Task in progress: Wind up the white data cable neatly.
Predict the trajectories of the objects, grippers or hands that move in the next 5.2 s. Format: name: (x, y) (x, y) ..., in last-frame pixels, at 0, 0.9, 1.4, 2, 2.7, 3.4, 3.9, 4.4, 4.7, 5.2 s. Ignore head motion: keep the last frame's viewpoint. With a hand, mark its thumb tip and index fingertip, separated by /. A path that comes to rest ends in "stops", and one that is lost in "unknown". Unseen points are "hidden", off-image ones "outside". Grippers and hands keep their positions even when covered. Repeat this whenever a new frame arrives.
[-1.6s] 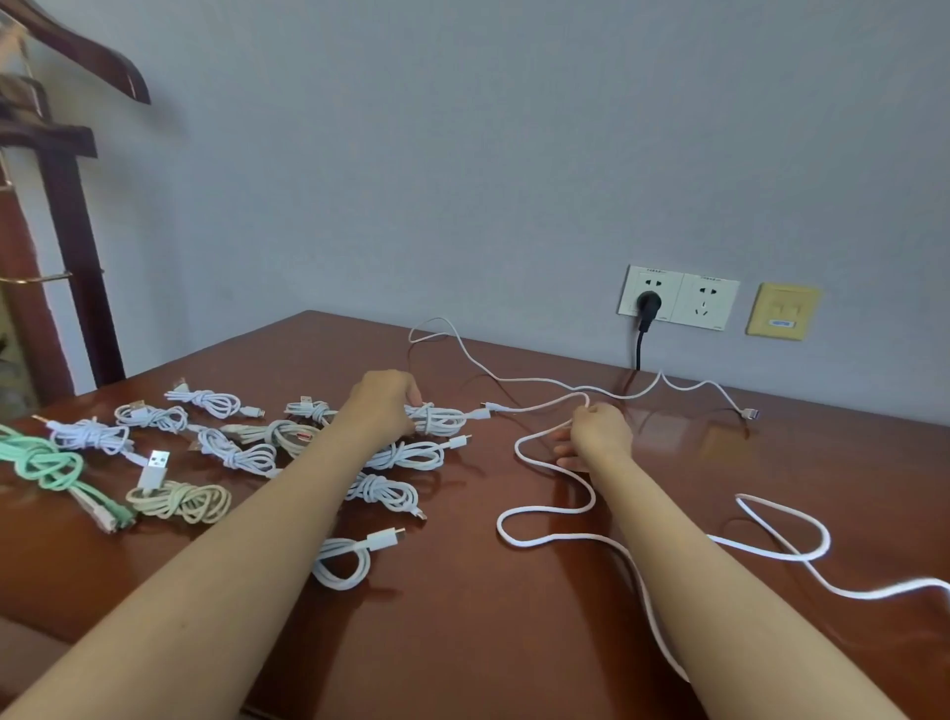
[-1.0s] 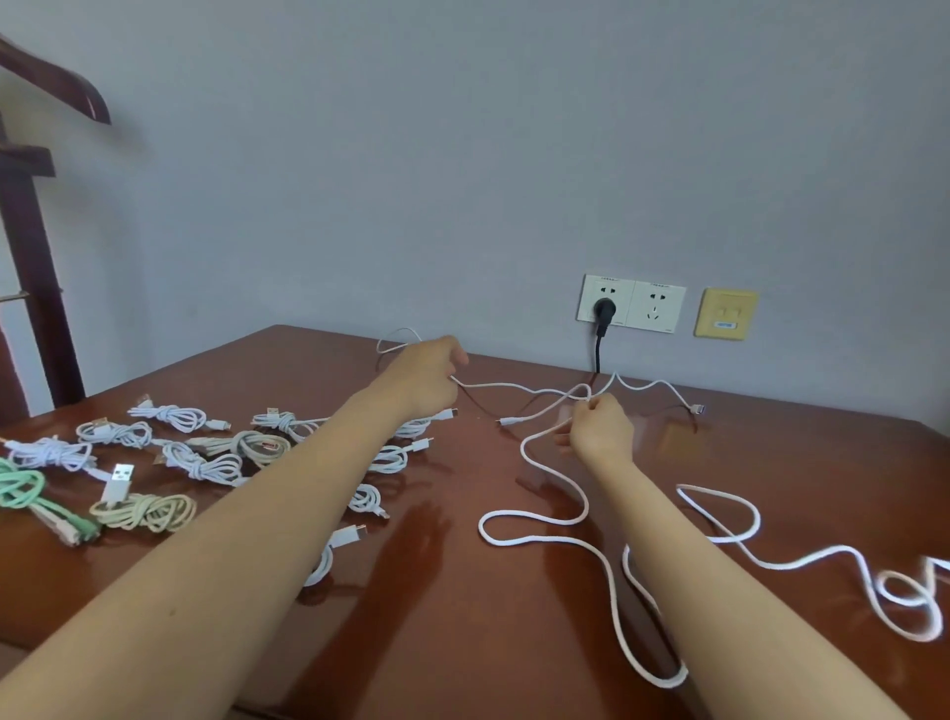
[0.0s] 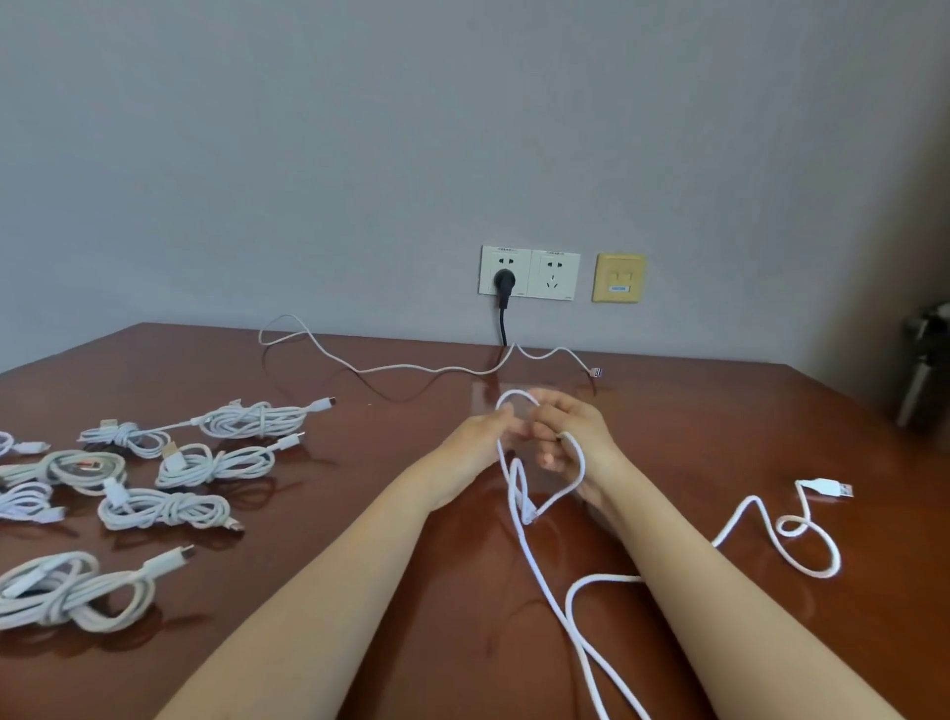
white USB data cable: (542, 572) (529, 561) (508, 564) (554, 548) (581, 544) (599, 533) (581, 562) (576, 564) (537, 534) (525, 482)
left hand: (512, 405)/(543, 435) (441, 378)/(446, 385) (418, 372)/(429, 375) (527, 386)/(531, 445) (527, 419)/(525, 450) (451, 372)/(470, 390) (508, 399)/(493, 422) (480, 394)/(492, 422) (426, 388)/(440, 395) (399, 363)/(414, 376)
right hand: (529, 414)/(517, 401) (474, 433)/(481, 444) (470, 452)/(473, 456) (523, 423)/(523, 403) (516, 408)/(518, 402) (489, 423)/(489, 444) (490, 448)/(491, 452) (483, 434)/(484, 442) (470, 448)/(481, 459) (492, 428)/(493, 440)

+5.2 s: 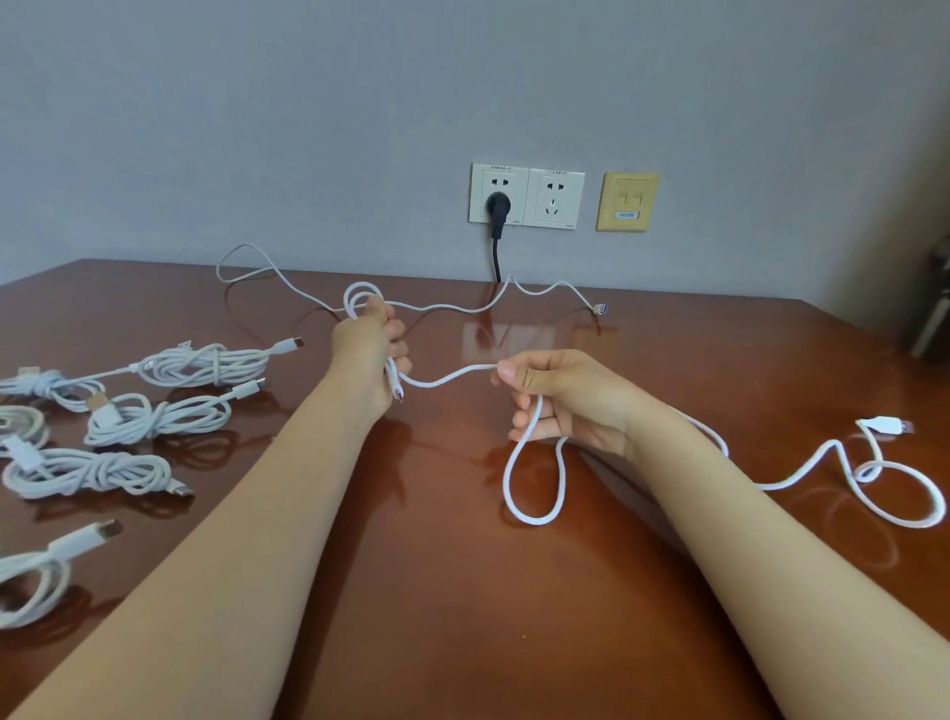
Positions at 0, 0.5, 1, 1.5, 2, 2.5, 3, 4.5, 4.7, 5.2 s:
white USB data cable: (527, 430) (467, 380) (487, 401) (483, 413) (528, 363) (457, 364) (475, 369) (430, 366) (437, 367) (475, 411)
left hand: (377, 297)/(395, 311) (469, 313)/(486, 350) (548, 328)/(528, 389) (541, 379)/(529, 399) (565, 355)/(550, 395) (461, 304)/(476, 341) (501, 323)/(501, 361) (420, 287)/(455, 299) (432, 287)/(471, 304) (497, 363)/(506, 387)
right hand: (489, 371)/(490, 383) (474, 362)/(475, 377) (533, 354)/(528, 343) (512, 350)/(516, 376) (534, 328)/(548, 368) (517, 352)/(512, 368) (499, 361)/(498, 388) (476, 369)/(480, 380) (473, 393)/(478, 404) (467, 417)/(492, 363)

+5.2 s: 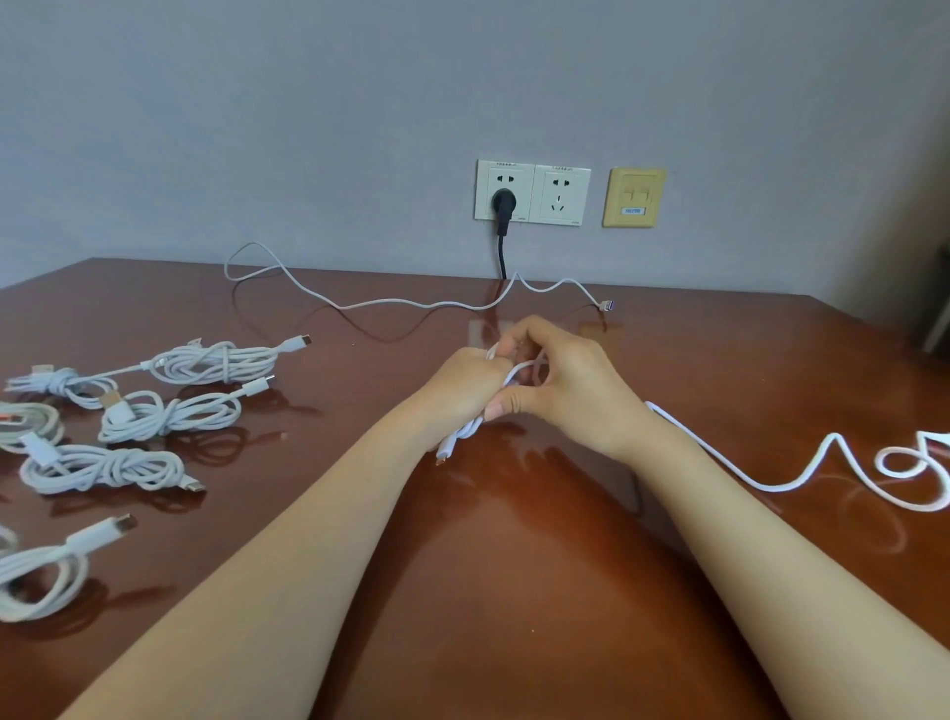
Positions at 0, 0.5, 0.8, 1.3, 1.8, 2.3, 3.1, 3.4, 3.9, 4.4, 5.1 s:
white USB data cable: (482, 408) (487, 413) (491, 414) (473, 369) (485, 372) (500, 348) (451, 359) (434, 361) (472, 389) (488, 402) (474, 379)
left hand: (504, 360)/(513, 384) (549, 375)/(540, 396) (547, 382)/(545, 407) (484, 323)/(502, 351) (509, 320)/(520, 362) (526, 330)/(524, 361) (441, 284)/(459, 299) (433, 285)/(447, 308) (489, 321)/(506, 352) (566, 368)/(533, 389) (507, 328)/(512, 363)
right hand: (474, 414)/(499, 360) (528, 378)/(518, 349) (527, 353)/(532, 336) (526, 353)/(520, 374) (525, 356)/(512, 384) (513, 358)/(519, 402) (478, 372)/(499, 418) (503, 367)/(507, 383) (476, 393)/(505, 368) (534, 372)/(535, 361) (518, 342)/(522, 361)

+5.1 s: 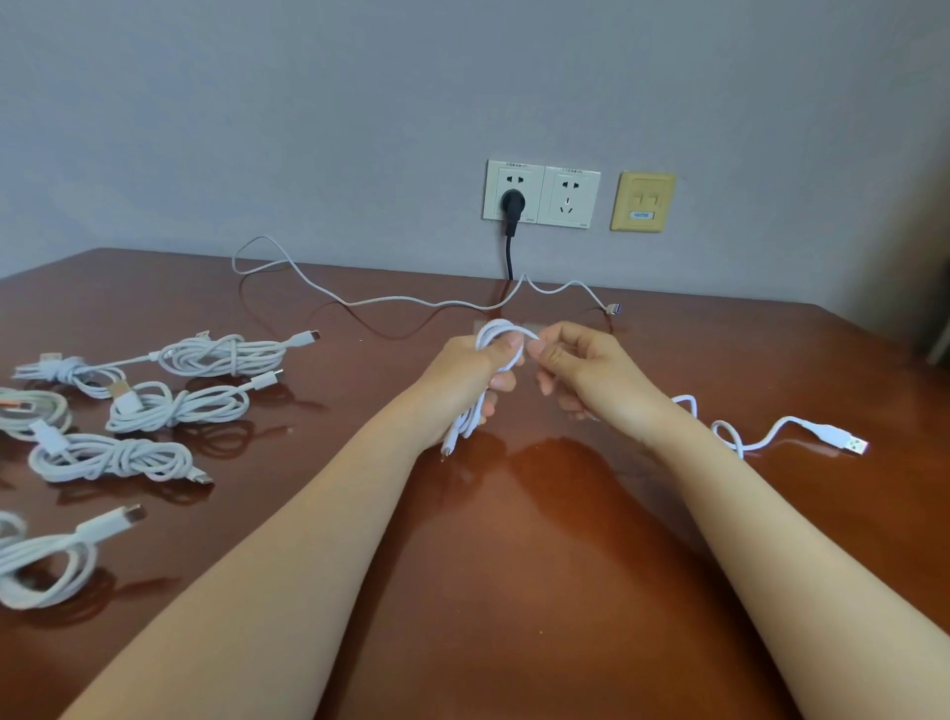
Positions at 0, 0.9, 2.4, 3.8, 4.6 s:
white USB data cable: (482, 379) (485, 372) (444, 363) (511, 412) (455, 366)
left hand: (517, 329)/(521, 363) (525, 331)/(518, 365) (432, 288)/(447, 311) (586, 438)/(549, 427) (486, 307)/(504, 339)
right hand: (528, 342)/(532, 361) (503, 384)/(515, 397) (514, 382)/(503, 385) (523, 400)/(577, 380) (552, 358)/(564, 385)

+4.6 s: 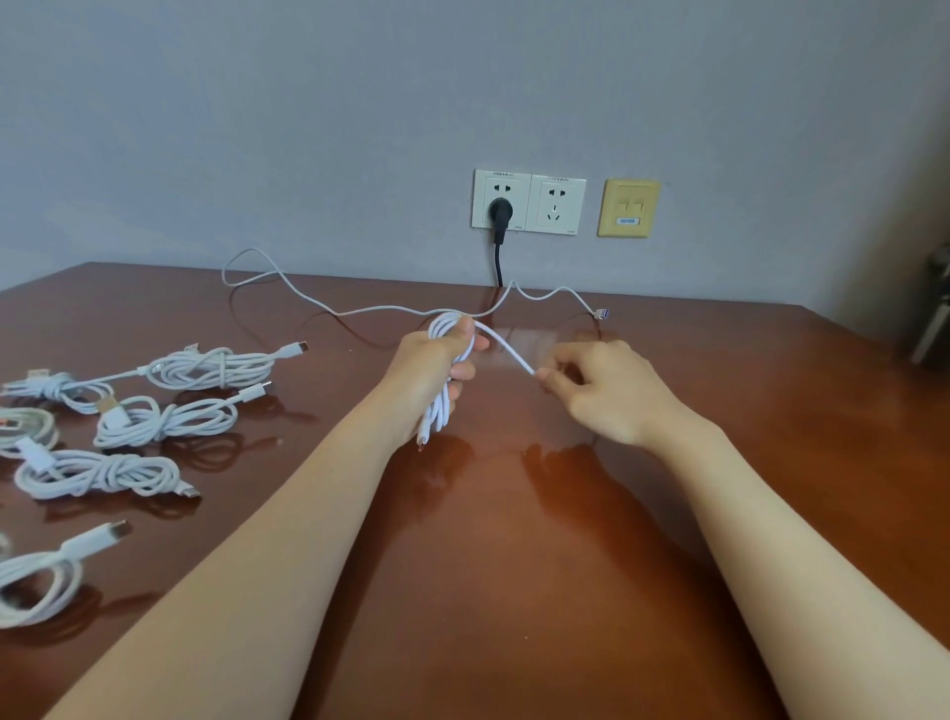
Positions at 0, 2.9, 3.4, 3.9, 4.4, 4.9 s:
white USB data cable: (442, 374) (541, 402) (568, 393) (599, 426) (501, 325) (481, 328)
right hand: (538, 365)/(550, 391) (561, 341)/(584, 366) (603, 323)/(596, 361) (565, 341)/(594, 368) (519, 348)/(499, 354) (500, 399)/(493, 371)

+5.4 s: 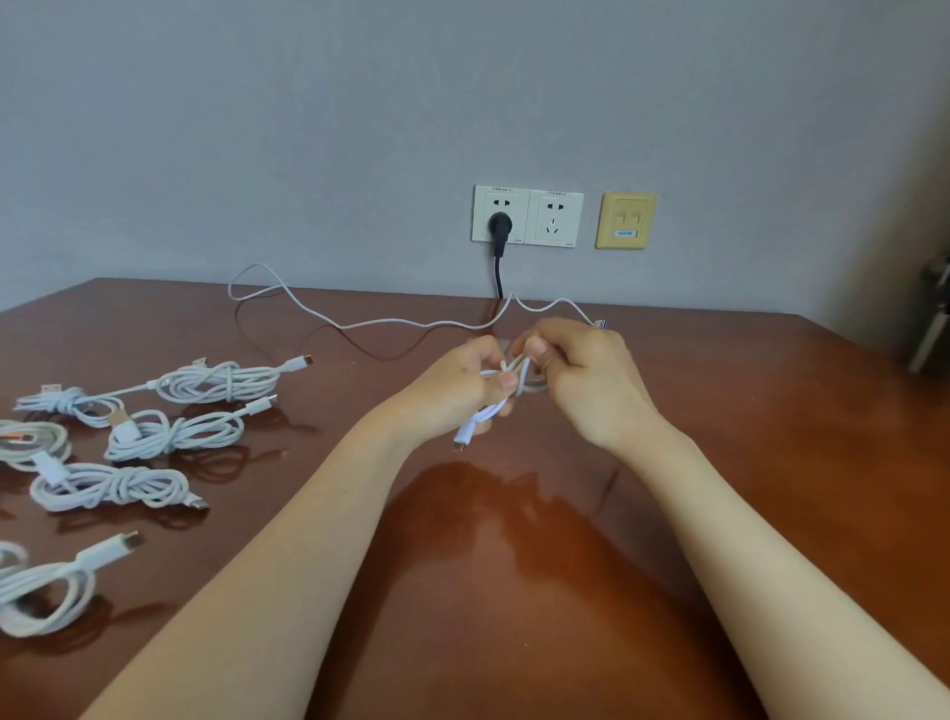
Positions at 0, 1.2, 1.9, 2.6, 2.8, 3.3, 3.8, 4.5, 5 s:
white USB data cable: (508, 382) (511, 347) (489, 371) (551, 424) (558, 402) (519, 348) (533, 325) (534, 348) (506, 348)
left hand: (510, 377)/(499, 380) (502, 352)/(501, 365) (496, 367)/(501, 372) (536, 417)/(541, 415) (557, 404)/(551, 398) (523, 317)/(549, 334) (509, 305)/(533, 308) (537, 325)/(546, 381) (503, 306)/(526, 341)
right hand: (530, 341)/(519, 358) (525, 361)/(525, 370) (522, 403)/(530, 393) (546, 393)/(553, 400) (530, 369)/(542, 385) (531, 340)/(525, 337) (536, 333)/(520, 327) (530, 353)/(535, 362) (516, 333)/(505, 346)

